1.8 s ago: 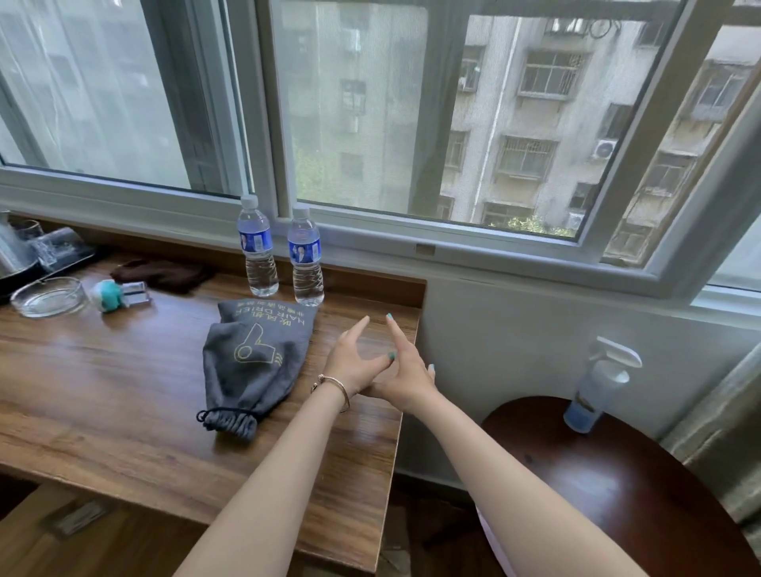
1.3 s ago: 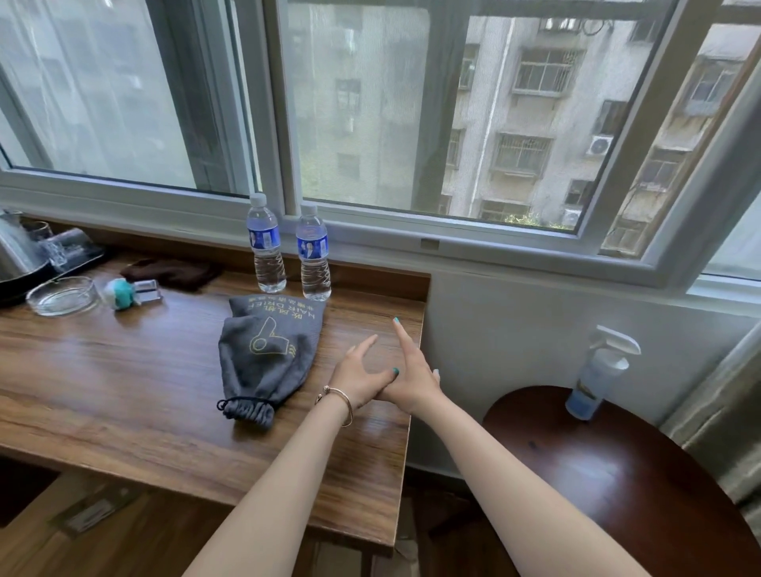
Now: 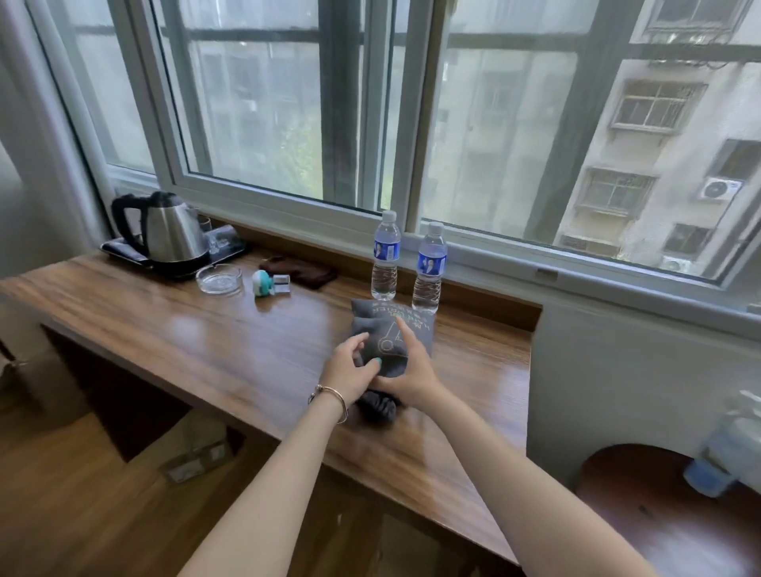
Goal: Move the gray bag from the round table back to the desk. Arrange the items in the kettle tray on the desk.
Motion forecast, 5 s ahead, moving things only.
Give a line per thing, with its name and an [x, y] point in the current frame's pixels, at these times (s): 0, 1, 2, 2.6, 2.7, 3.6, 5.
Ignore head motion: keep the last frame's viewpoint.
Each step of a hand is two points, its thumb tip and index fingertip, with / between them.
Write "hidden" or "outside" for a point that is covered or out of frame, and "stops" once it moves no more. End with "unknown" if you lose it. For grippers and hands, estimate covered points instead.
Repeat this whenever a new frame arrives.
left hand: [378, 360]/[367, 333] [208, 337]/[206, 325] [199, 292]/[194, 276] [178, 292]/[190, 277] [182, 289]/[194, 274] [137, 257]/[137, 238] [135, 211]/[130, 189]
right hand: [358, 378]/[393, 315] [223, 343]/[238, 301] [209, 289]/[223, 260] [197, 281]/[225, 256] [200, 284]/[230, 261] [177, 251]/[202, 229] [138, 239]/[178, 210]

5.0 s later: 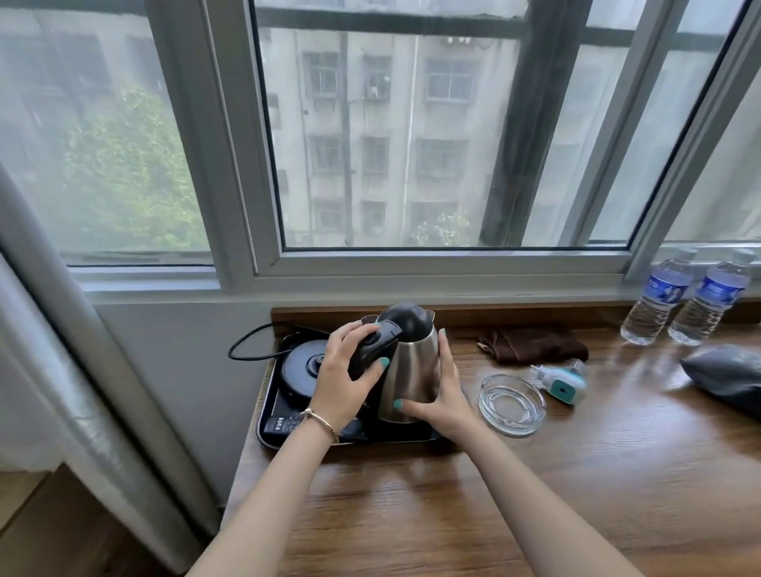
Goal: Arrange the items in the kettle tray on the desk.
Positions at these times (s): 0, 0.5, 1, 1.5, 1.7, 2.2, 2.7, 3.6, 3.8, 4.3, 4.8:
stainless steel electric kettle: [405, 363] [407, 363] [404, 350] [408, 333] [392, 320] [331, 304] [309, 309] [319, 331] stops
left hand: [381, 361]/[379, 327] [386, 352]/[379, 325] [384, 330]/[380, 304] [386, 306]/[384, 278] [368, 291]/[366, 264] [305, 275]/[301, 247] [275, 277]/[272, 257] [291, 304]/[288, 283] [291, 305]/[286, 283] [287, 322]/[282, 297] [279, 316]/[274, 280]
right hand: [393, 404]/[441, 330] [399, 405]/[434, 332] [391, 393]/[438, 319] [399, 369]/[449, 297] [382, 355]/[431, 281] [326, 336]/[363, 263] [296, 342]/[336, 268] [310, 362]/[347, 290] [309, 363]/[346, 293] [307, 373]/[345, 304] [294, 366]/[345, 304]

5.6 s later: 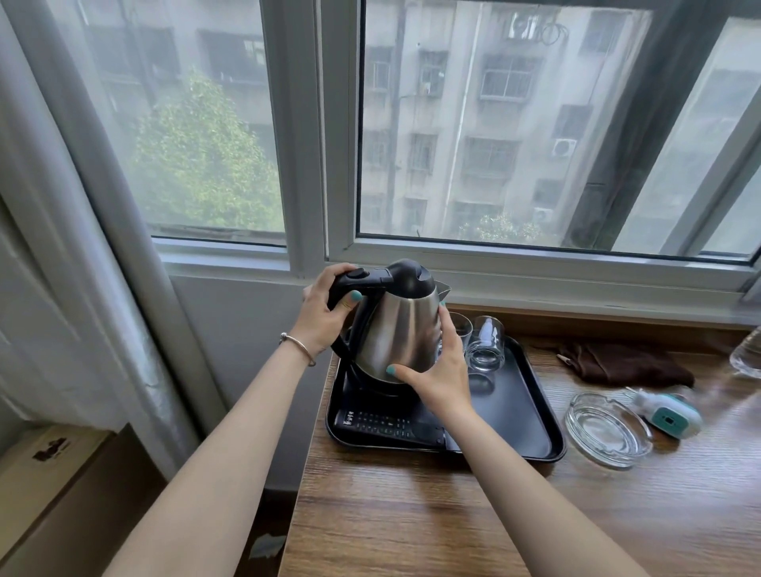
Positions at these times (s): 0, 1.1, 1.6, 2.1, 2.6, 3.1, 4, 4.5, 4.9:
clear drinking glass: [485, 343] [485, 343] [485, 343] [485, 343] [485, 343] [485, 343] [503, 338] [509, 342] [533, 344]
left hand: [361, 291]/[356, 269] [370, 292]/[352, 249] [385, 326]/[358, 259] [399, 345]/[376, 272] [433, 372]/[421, 295] [505, 375]/[507, 323] [525, 356]/[518, 310] [513, 355]/[513, 307] [529, 374]/[516, 307]
right hand: [388, 369]/[440, 304] [388, 365]/[444, 309] [394, 361]/[443, 308] [403, 362]/[457, 305] [418, 374]/[477, 312] [488, 389]/[538, 329] [504, 367]/[500, 311] [511, 368]/[516, 305] [546, 377]/[548, 298]

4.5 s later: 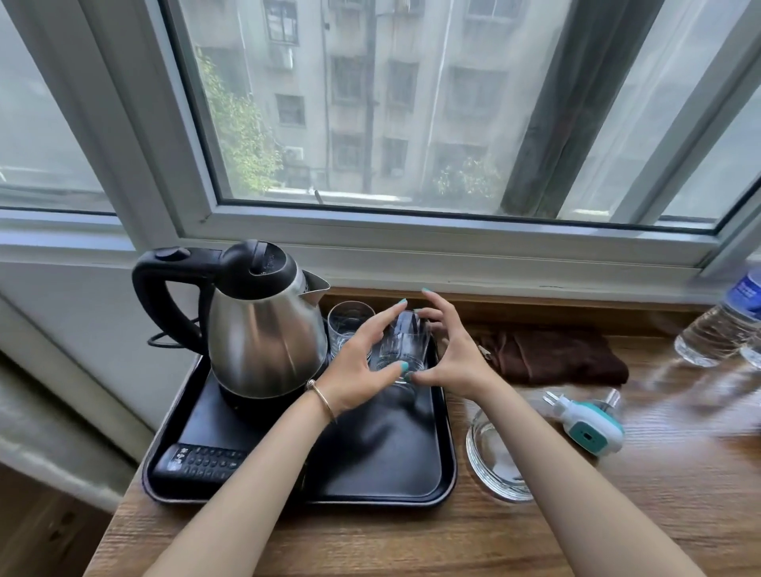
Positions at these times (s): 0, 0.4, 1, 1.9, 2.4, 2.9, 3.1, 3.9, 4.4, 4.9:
clear drinking glass: [404, 345] [426, 353] [435, 356] [456, 400] [444, 398] [445, 376] [446, 374] [431, 364] [415, 341] [415, 330]
left hand: [403, 365]/[405, 303] [414, 396]/[408, 304] [437, 406]/[415, 314] [454, 435]/[456, 322] [448, 422]/[439, 335] [453, 400]/[420, 332] [453, 404]/[419, 338] [434, 380]/[419, 331] [409, 356]/[401, 309] [419, 364]/[395, 315]
right hand: [405, 378]/[420, 294] [438, 395]/[448, 292] [452, 402]/[466, 292] [446, 420]/[462, 358] [439, 414]/[471, 359] [430, 396]/[468, 326] [427, 388]/[458, 326] [413, 383]/[432, 329] [397, 357]/[410, 310] [395, 343]/[411, 302]

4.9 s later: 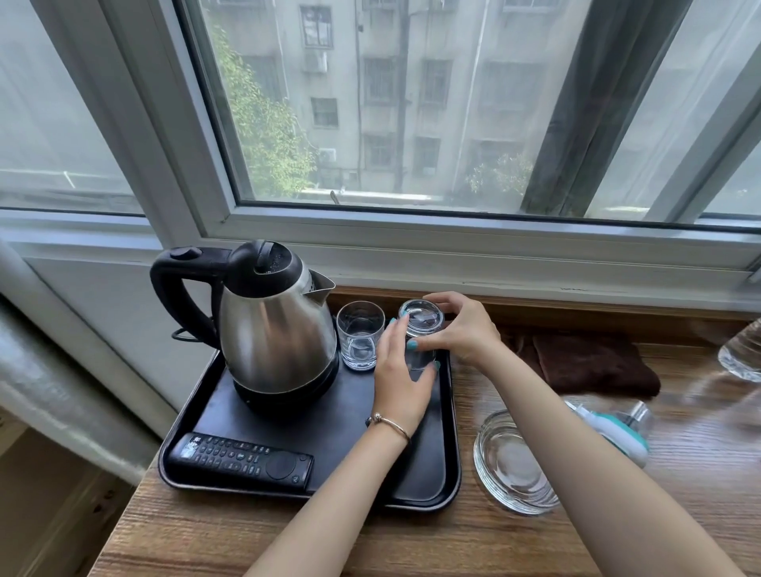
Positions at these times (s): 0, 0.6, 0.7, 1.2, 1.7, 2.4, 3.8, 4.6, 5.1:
clear drinking glass: [420, 332] [419, 333] [420, 334] [406, 346] stops
clear drinking glass: [360, 334] [360, 334] [360, 334] [360, 334] [360, 334] [361, 355] [450, 447] [481, 442] [474, 408]
left hand: [429, 366]/[405, 315] [429, 370]/[406, 316] [429, 370]/[406, 316] [419, 379]/[391, 332] [395, 414]/[364, 361] [379, 418]/[338, 362] [461, 512]/[432, 408] [491, 495]/[460, 396] [462, 443]/[432, 371]
right hand: [403, 344]/[422, 303] [405, 348]/[422, 301] [406, 349]/[423, 299] [407, 339]/[431, 283] [356, 351]/[359, 284] [358, 374]/[374, 304] [428, 548]/[459, 415] [488, 503]/[485, 403] [486, 497]/[500, 354]

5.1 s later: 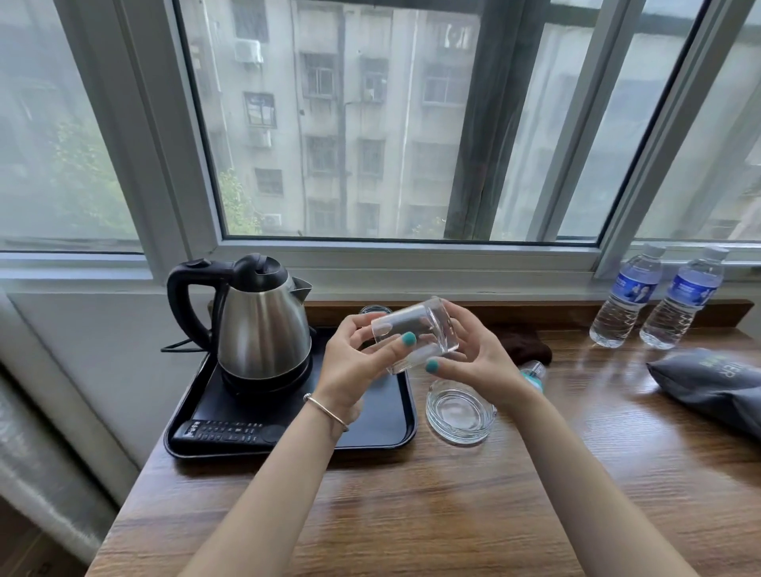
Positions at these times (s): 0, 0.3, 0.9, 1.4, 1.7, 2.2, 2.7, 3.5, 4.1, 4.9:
clear drinking glass: [415, 334] [410, 339] [405, 335] [378, 339] [366, 332] [343, 338] [337, 328] stops
left hand: [409, 347]/[387, 319] [406, 349]/[386, 330] [432, 385]/[394, 318] [403, 370]/[365, 337] [392, 361]/[354, 334] [368, 370]/[328, 331] [375, 369]/[319, 333] [378, 353]/[318, 327] [380, 362]/[320, 327] [371, 360]/[317, 325]
right hand: [424, 366]/[428, 304] [422, 345]/[424, 307] [401, 353]/[409, 313] [384, 356]/[378, 293] [374, 349]/[357, 301] [349, 346]/[336, 319] [342, 340]/[329, 311] [334, 332]/[327, 307] [337, 335]/[327, 307] [339, 334]/[338, 285]

